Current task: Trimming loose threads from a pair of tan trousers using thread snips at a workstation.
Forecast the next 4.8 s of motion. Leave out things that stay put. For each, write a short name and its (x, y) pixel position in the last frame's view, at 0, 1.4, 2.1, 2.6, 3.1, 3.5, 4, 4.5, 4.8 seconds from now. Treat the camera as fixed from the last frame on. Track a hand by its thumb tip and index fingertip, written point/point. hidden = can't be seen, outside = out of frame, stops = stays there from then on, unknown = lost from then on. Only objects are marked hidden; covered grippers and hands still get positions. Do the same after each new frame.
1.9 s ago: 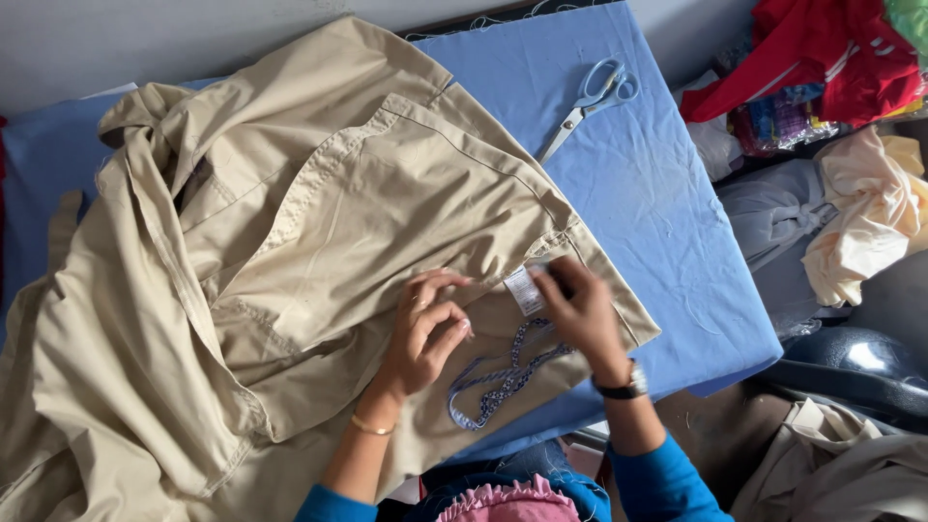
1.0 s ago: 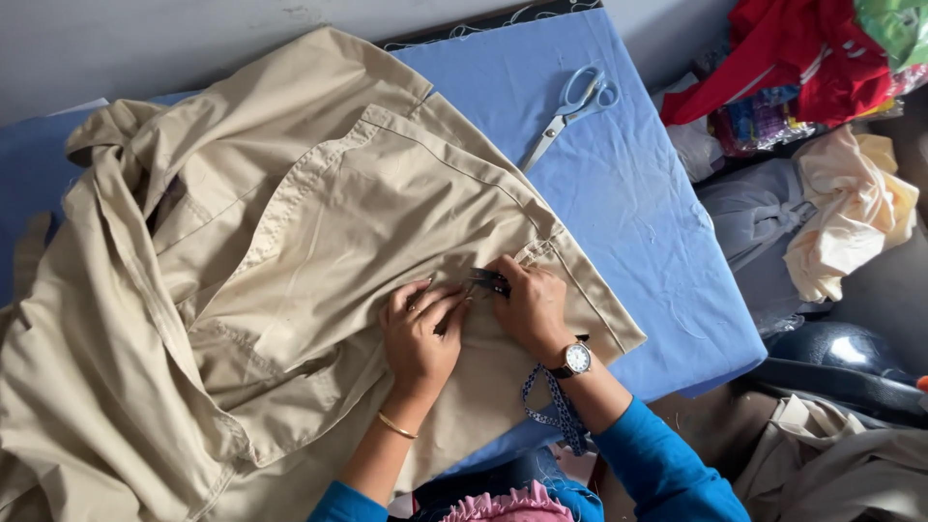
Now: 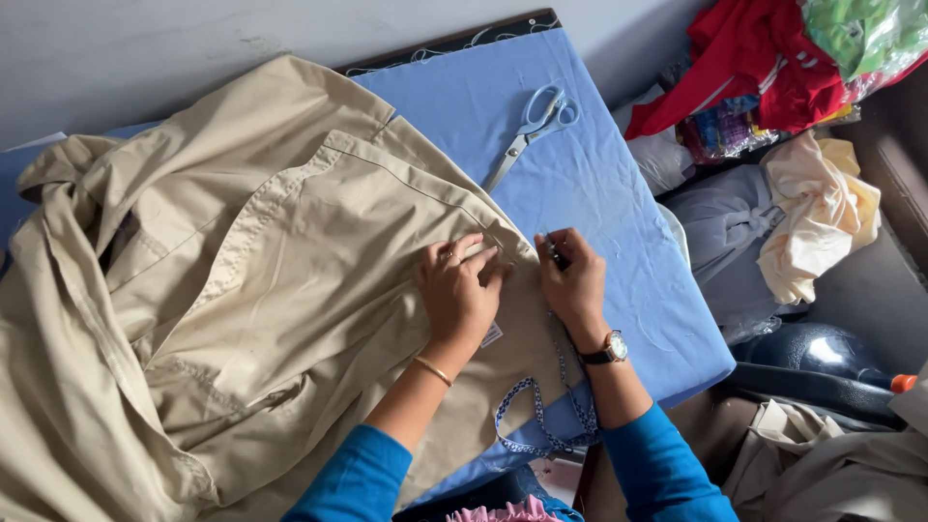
black thread snips with blue patterned cord: (555, 255) (578, 237) (546, 253) (540, 250) (542, 247) (547, 248) (531, 262) (529, 258) (528, 266)
left hand: (506, 270)/(492, 254) (509, 270)/(501, 278) (510, 254)/(509, 253) (509, 251)/(505, 252) (513, 254)/(510, 255) (508, 252)/(503, 257) stops
right hand: (538, 244)/(546, 245) (561, 237)/(565, 250) (532, 254)/(551, 260) (519, 253)/(532, 255) (525, 251)/(537, 264) (531, 249)/(541, 259) (526, 268)/(543, 271) (524, 266)/(541, 271) (522, 278)/(542, 278)

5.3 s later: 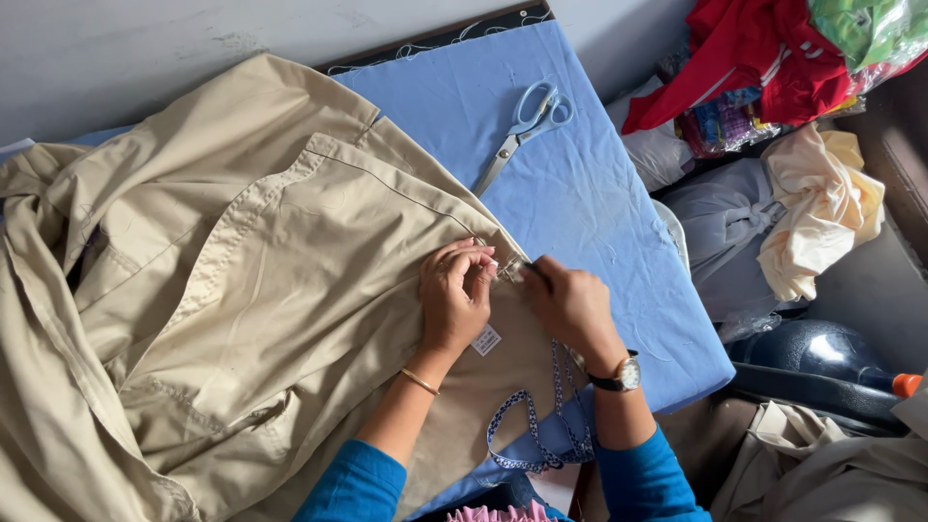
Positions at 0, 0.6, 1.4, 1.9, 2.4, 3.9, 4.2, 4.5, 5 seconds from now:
black thread snips with blue patterned cord: (534, 271) (534, 255) (560, 247) (544, 254) (573, 241) (540, 258) (547, 261) (533, 277) (560, 270)
left hand: (497, 262)/(490, 268) (507, 269)/(502, 265) (571, 515)/(566, 516) (508, 290)/(494, 279) (507, 285)/(492, 268) (504, 263)/(502, 265) (492, 263)/(492, 267) (506, 275)/(502, 264) (510, 280)/(505, 262)
right hand: (524, 274)/(543, 282) (515, 255)/(535, 274) (541, 246)/(531, 262) (528, 262)/(531, 262) (553, 234)/(549, 241) (521, 262)/(519, 268) (529, 267)/(529, 263) (530, 280)/(523, 263) (533, 271)/(532, 272)

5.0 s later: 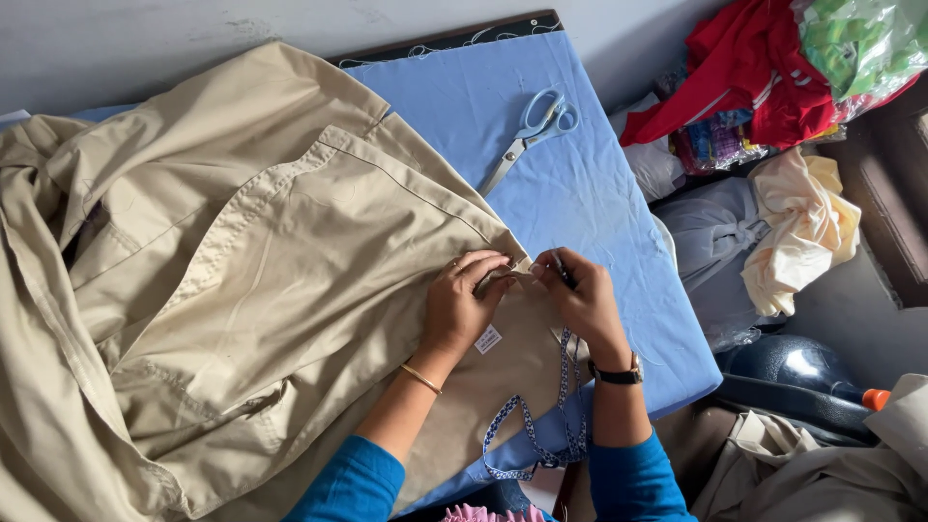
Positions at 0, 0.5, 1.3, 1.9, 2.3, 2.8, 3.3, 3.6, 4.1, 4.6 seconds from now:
black thread snips with blue patterned cord: (563, 271) (554, 267) (556, 271) (544, 283) (541, 286) (545, 272) (519, 277) stops
left hand: (512, 279)/(509, 261) (519, 273)/(518, 265) (520, 278)/(524, 254) (490, 250)/(494, 254) (501, 263)/(498, 245) (498, 269)/(491, 271) (494, 271)/(488, 272) stops
right hand: (537, 271)/(535, 272) (520, 273)/(520, 269) (528, 282)/(533, 277) (521, 296)/(529, 291) (525, 299)/(520, 296) (522, 280)/(524, 275) (522, 288)/(539, 285) (524, 281)/(536, 284) (522, 280)/(532, 283) (521, 288)/(537, 289)

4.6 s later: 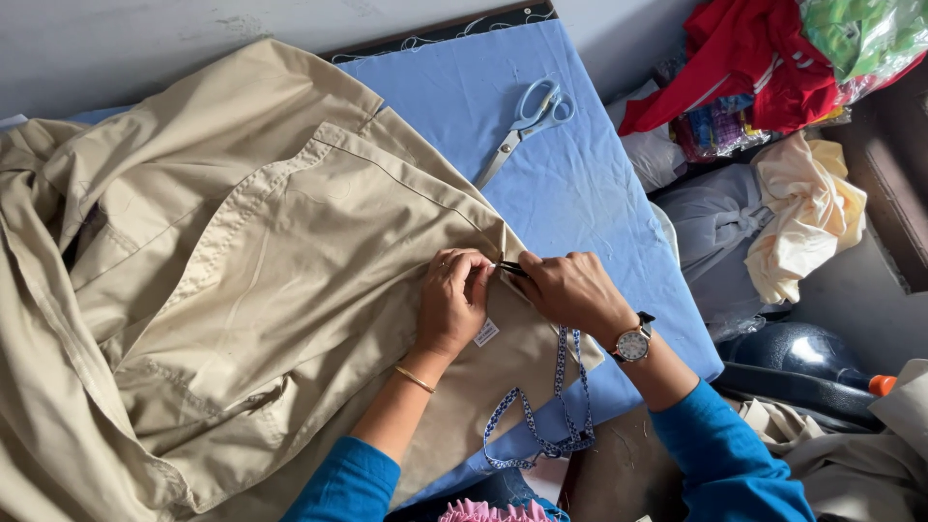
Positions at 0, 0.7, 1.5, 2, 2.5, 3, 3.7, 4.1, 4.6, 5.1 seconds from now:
tan trousers: (226, 297) (223, 298) (220, 314) (225, 317) (227, 328) (216, 344) (224, 337) stops
black thread snips with blue patterned cord: (513, 268) (507, 268) (571, 247) (515, 321) (493, 365) (516, 332) (476, 339) (475, 338) (498, 343) (477, 338)
left hand: (490, 264)/(485, 271) (491, 263)/(484, 271) (591, 516)/(600, 502) (475, 282)/(461, 276) (426, 306)/(428, 325) (421, 320)/(419, 298) (452, 322)/(448, 324) (451, 322)/(445, 327) (446, 324)/(441, 332) (438, 323)/(443, 331)
right hand: (519, 279)/(536, 280) (519, 279)/(533, 280) (533, 256)/(553, 265) (512, 320)/(517, 317) (478, 368)/(477, 339) (491, 325)/(482, 318) (479, 353)/(493, 345) (475, 350)/(491, 345) (487, 353)/(501, 350) (474, 352)/(490, 342)

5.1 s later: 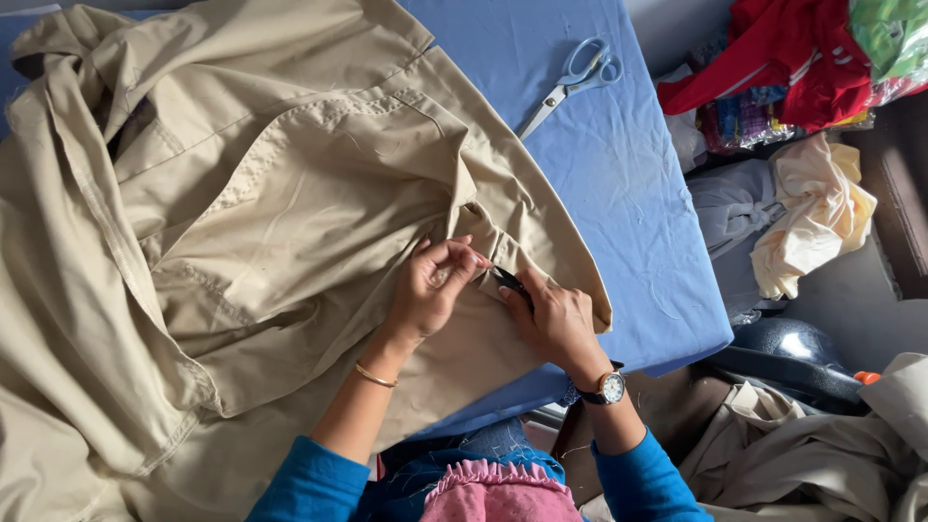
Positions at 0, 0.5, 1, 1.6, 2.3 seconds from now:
tan trousers: (264, 249) (267, 247) (262, 241) (257, 257) (249, 267)
black thread snips with blue patterned cord: (509, 281) (521, 249) (474, 247) (453, 202) (528, 275)
left hand: (477, 258)/(480, 268) (448, 220)/(449, 231) (398, 213)/(401, 219) (430, 265)/(429, 265) (416, 291)/(397, 324)
right hand: (506, 293)/(520, 287) (505, 259)/(514, 254) (471, 261)/(483, 246) (437, 213)/(452, 218) (485, 267)/(489, 275)

